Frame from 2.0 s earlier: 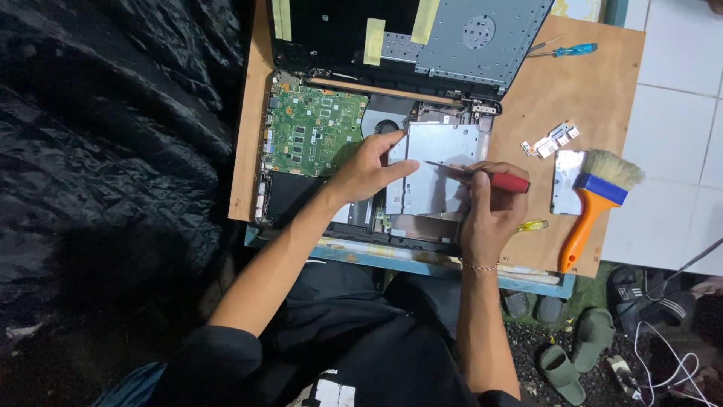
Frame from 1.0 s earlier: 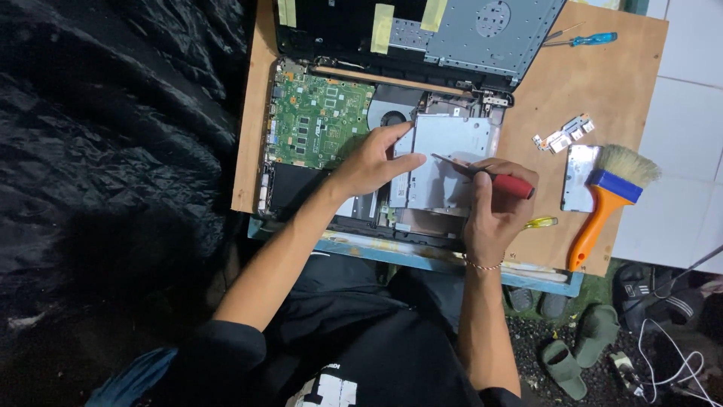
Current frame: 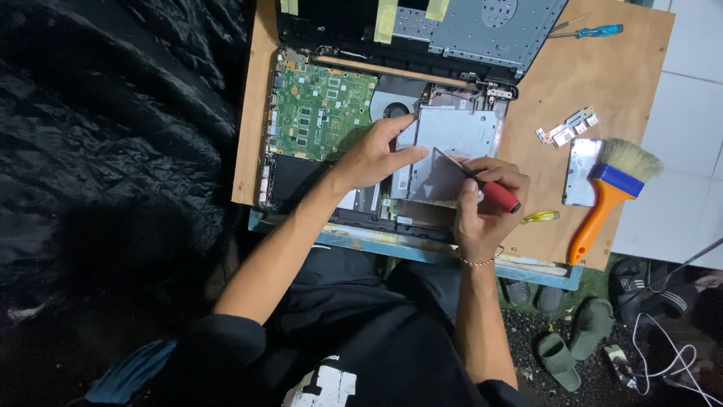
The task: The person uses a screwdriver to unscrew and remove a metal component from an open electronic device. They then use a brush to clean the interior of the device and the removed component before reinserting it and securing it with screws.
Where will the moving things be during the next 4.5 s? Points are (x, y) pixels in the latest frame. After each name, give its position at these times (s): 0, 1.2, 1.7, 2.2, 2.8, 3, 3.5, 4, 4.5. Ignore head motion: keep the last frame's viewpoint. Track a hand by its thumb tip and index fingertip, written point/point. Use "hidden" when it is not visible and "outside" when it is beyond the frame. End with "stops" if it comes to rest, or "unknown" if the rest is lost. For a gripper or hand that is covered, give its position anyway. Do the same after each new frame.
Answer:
red-handled screwdriver: (489, 189) (458, 189) (473, 185) (468, 173) (453, 171) (477, 183) (534, 178) (544, 189) (495, 195)
left hand: (430, 145)/(437, 140) (422, 154)/(435, 134) (423, 155)/(436, 134) (428, 155)/(435, 139) (427, 154)/(437, 134) (423, 152)/(435, 131) (424, 147)/(427, 114) (421, 136)/(431, 126) (411, 131)/(422, 127)
right hand: (470, 175)/(485, 177) (436, 176)/(449, 173) (461, 168)/(476, 162) (456, 164)/(467, 143) (455, 174)/(452, 154) (472, 178)/(473, 161) (523, 171)/(561, 163) (533, 177)/(527, 184) (469, 188)/(468, 192)

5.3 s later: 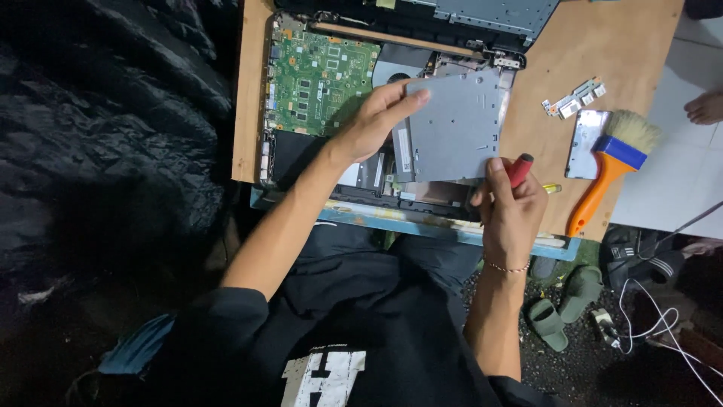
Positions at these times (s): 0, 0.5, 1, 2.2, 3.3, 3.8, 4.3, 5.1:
silver optical disc drive: (450, 127) (448, 110) stops
red-handled screwdriver: (516, 173) (536, 163) (525, 195) (501, 197) (536, 162) (516, 151) stops
yellow-handled screwdriver: (551, 189) (551, 189) (551, 189) (551, 189) (551, 189) (543, 206) (544, 186) (502, 186)
left hand: (423, 96)/(440, 99) (434, 137)/(437, 104) (434, 136)/(439, 103) (435, 141)/(440, 104) (437, 137)/(441, 101) (437, 137)/(440, 103) (439, 137)/(441, 102) (433, 137)/(439, 108)
right hand: (495, 160)/(487, 166) (519, 155)/(519, 145) (514, 189)/(521, 178) (478, 176)/(507, 194) (525, 161)/(546, 161) (523, 195)/(537, 197) (547, 185)/(573, 173) (498, 187)/(521, 183)

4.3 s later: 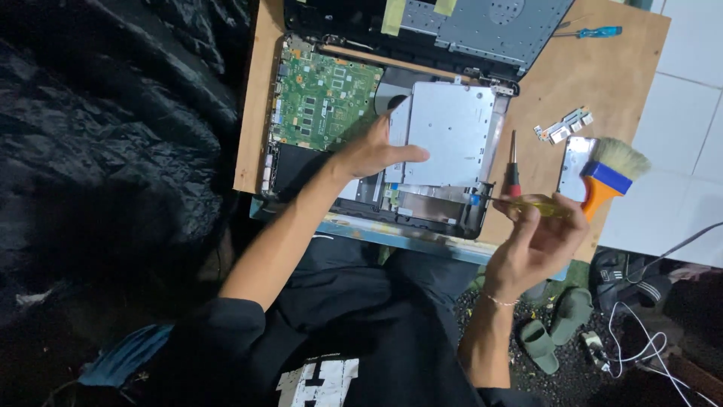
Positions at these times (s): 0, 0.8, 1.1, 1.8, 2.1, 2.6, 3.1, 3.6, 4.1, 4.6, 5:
yellow-handled screwdriver: (533, 205) (494, 203) (487, 202) (466, 195) (469, 196) (460, 190) (458, 189) (480, 201) stops
right hand: (536, 205)/(561, 194) (490, 205)/(512, 202) (483, 199)/(499, 192) (475, 199)/(470, 192) (469, 200)/(472, 188) (475, 197)/(478, 191) (472, 197)/(479, 186) stops

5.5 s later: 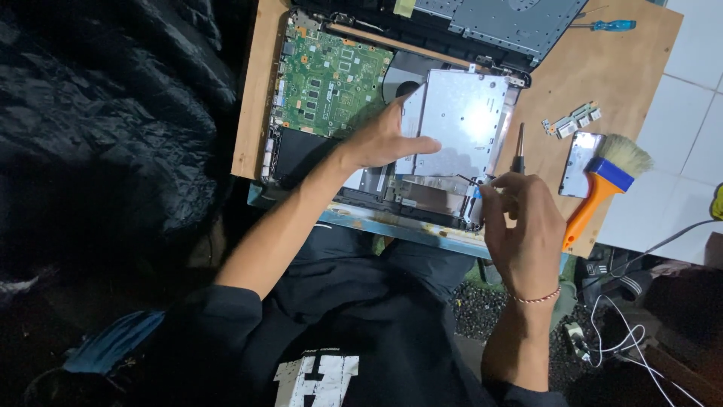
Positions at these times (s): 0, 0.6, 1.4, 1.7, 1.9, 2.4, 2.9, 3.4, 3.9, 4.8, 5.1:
yellow-handled screwdriver: (497, 197) (525, 208) (479, 194) (480, 194) (480, 192) (481, 189) (482, 188) (482, 187) (510, 197) hidden hidden
right hand: (488, 191)/(493, 183) (508, 191)/(516, 184) (459, 173)/(452, 179) (458, 179)/(452, 183) (458, 176)/(451, 177) (458, 176)/(451, 180) (460, 175)/(451, 181) (456, 177)/(452, 181) (495, 192)/(481, 176) (530, 171)/(533, 191) (566, 166)/(549, 190)

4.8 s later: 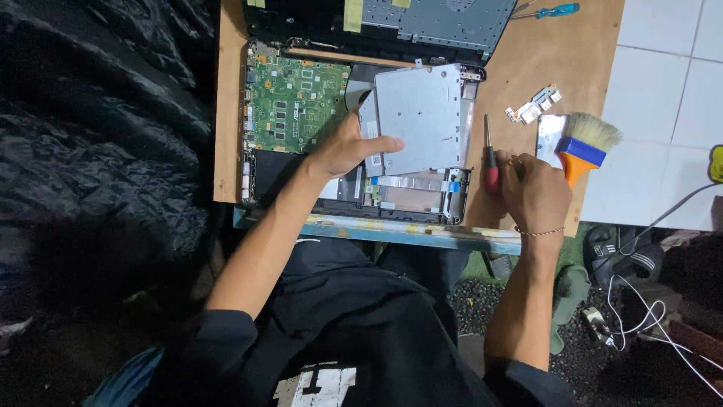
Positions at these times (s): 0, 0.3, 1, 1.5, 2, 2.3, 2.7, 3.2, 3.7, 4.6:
silver optical disc drive: (415, 120) (416, 119) (421, 136) (446, 137) (450, 138) (451, 133) (451, 127) (451, 123) (451, 125) (444, 120)
yellow-handled screwdriver: hidden hidden (472, 180) (494, 208) (488, 200) (484, 195) (479, 188) (443, 174) (425, 184) (406, 162)
left hand: (412, 146)/(407, 128) (409, 144)/(408, 125) (406, 145)/(412, 129) (408, 142)/(415, 82) (403, 141)/(421, 105) (412, 156)/(424, 105) (406, 149)/(420, 98) stops
right hand: (503, 159)/(510, 178) (534, 149)/(524, 174) (447, 169)/(440, 166) (473, 175)/(470, 170) (449, 186)/(438, 173) (441, 190)/(437, 181) (494, 191)/(469, 179) (432, 172)/(436, 166) (416, 175)/(414, 167) (408, 166)/(404, 153)

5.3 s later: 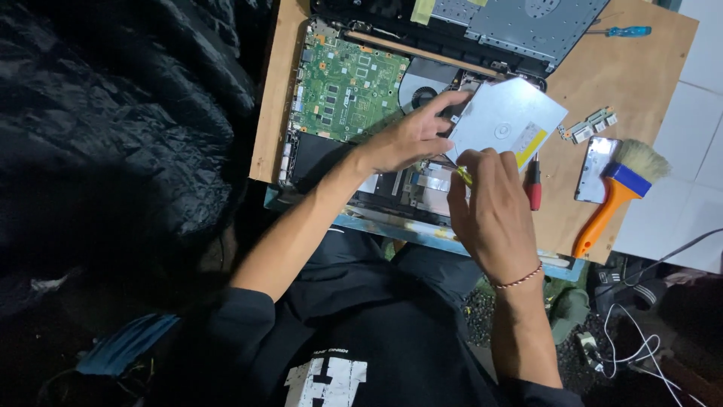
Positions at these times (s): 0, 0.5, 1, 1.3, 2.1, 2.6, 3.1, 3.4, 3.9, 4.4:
yellow-handled screwdriver: (463, 174) (467, 169) (472, 166) (472, 168) (477, 171) (470, 167) (456, 167) (456, 165) (451, 160) (460, 162)
left hand: (469, 154)/(483, 104) (470, 152)/(483, 103) (461, 146)/(470, 97) (470, 153)/(482, 99) (459, 147)/(478, 98) (462, 145)/(476, 103) (461, 139)/(472, 102) (459, 137)/(474, 104) (459, 137)/(470, 100) (459, 137)/(469, 99)
right hand: (462, 178)/(459, 168) (472, 177)/(465, 165) (455, 172)/(467, 152) (469, 174)/(464, 151) (479, 168)/(482, 152) (471, 169)/(474, 153) (448, 162)/(450, 160) (453, 159)/(451, 160) (454, 165)/(452, 158) (458, 167)/(456, 157)

